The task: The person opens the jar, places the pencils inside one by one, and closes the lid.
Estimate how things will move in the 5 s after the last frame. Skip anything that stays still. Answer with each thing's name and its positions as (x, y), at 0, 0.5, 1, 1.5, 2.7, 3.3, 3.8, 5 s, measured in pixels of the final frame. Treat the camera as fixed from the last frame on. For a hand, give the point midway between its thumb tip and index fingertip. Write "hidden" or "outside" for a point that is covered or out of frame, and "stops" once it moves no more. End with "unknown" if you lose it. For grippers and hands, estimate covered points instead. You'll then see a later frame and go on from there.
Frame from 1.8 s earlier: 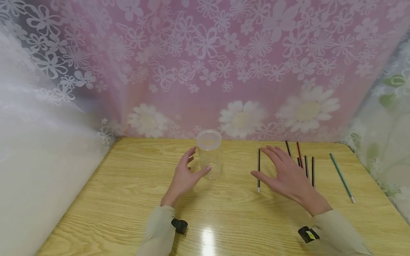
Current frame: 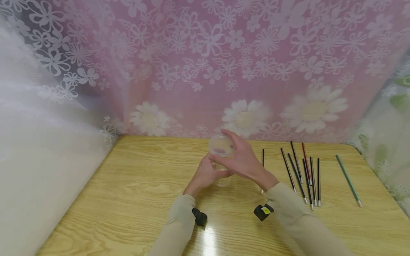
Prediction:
right hand: (220, 142) (218, 144) (219, 144) (227, 143) (230, 147) stops

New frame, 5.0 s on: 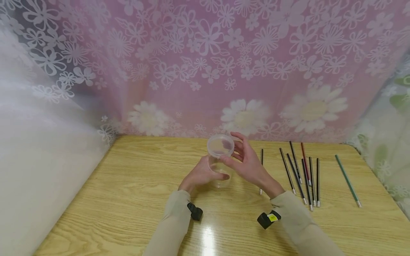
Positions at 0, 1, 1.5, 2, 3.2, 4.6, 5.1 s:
clear plastic jar: (220, 165) (221, 165) (219, 165) (218, 164) (215, 157) stops
round translucent lid: (220, 145) (221, 145) (219, 144) (224, 142) (240, 166) (240, 202) (240, 203)
left hand: (233, 164) (233, 162) (225, 157) stops
right hand: (230, 145) (227, 145) (226, 149) (232, 147) (249, 174) (242, 205) (243, 208)

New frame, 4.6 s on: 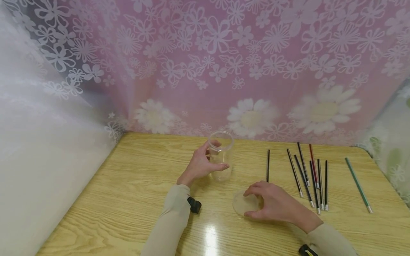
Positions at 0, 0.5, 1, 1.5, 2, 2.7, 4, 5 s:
black pencil: (268, 171) (268, 171) (268, 171) (268, 171) (268, 171) (267, 172) (273, 163) (273, 132)
right hand: (248, 206) (248, 209) (255, 188) (270, 165) (273, 155) (272, 156) (282, 137) (299, 112)

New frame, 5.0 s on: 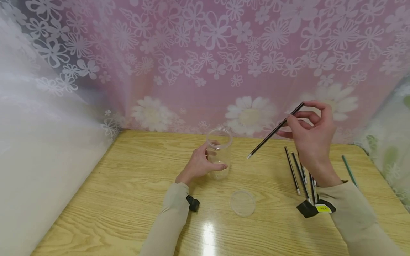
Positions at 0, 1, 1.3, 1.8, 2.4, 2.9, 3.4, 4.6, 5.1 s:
black pencil: (275, 130) (266, 116) (260, 116) (250, 116) (239, 121) (229, 133) (226, 145) (222, 159) (219, 160)
right hand: (298, 110) (295, 98) (287, 98) (273, 97) (254, 102) (239, 112) (232, 125) (227, 143) (223, 144)

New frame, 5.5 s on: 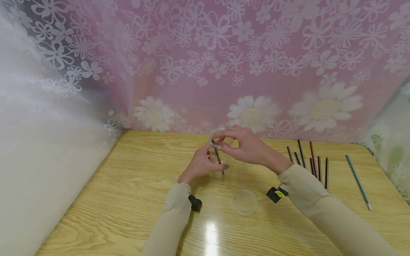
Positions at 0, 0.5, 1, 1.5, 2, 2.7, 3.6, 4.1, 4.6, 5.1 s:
green pencil: (359, 182) (359, 182) (359, 182) (359, 182) (359, 182) (359, 182) (350, 182) (351, 182) (356, 179) (351, 170)
right hand: (221, 141) (247, 134) (273, 133) (301, 135) (330, 144) (355, 157) (351, 159) (355, 157) (365, 152) (371, 141)

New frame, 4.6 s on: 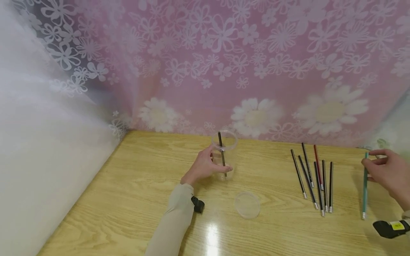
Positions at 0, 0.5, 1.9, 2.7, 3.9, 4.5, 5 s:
green pencil: (365, 186) (361, 178) (332, 167) (317, 147) (268, 127) (254, 125) (243, 129)
right hand: (371, 156) (378, 145) (369, 147) (360, 137) (302, 115) (276, 112) (264, 113)

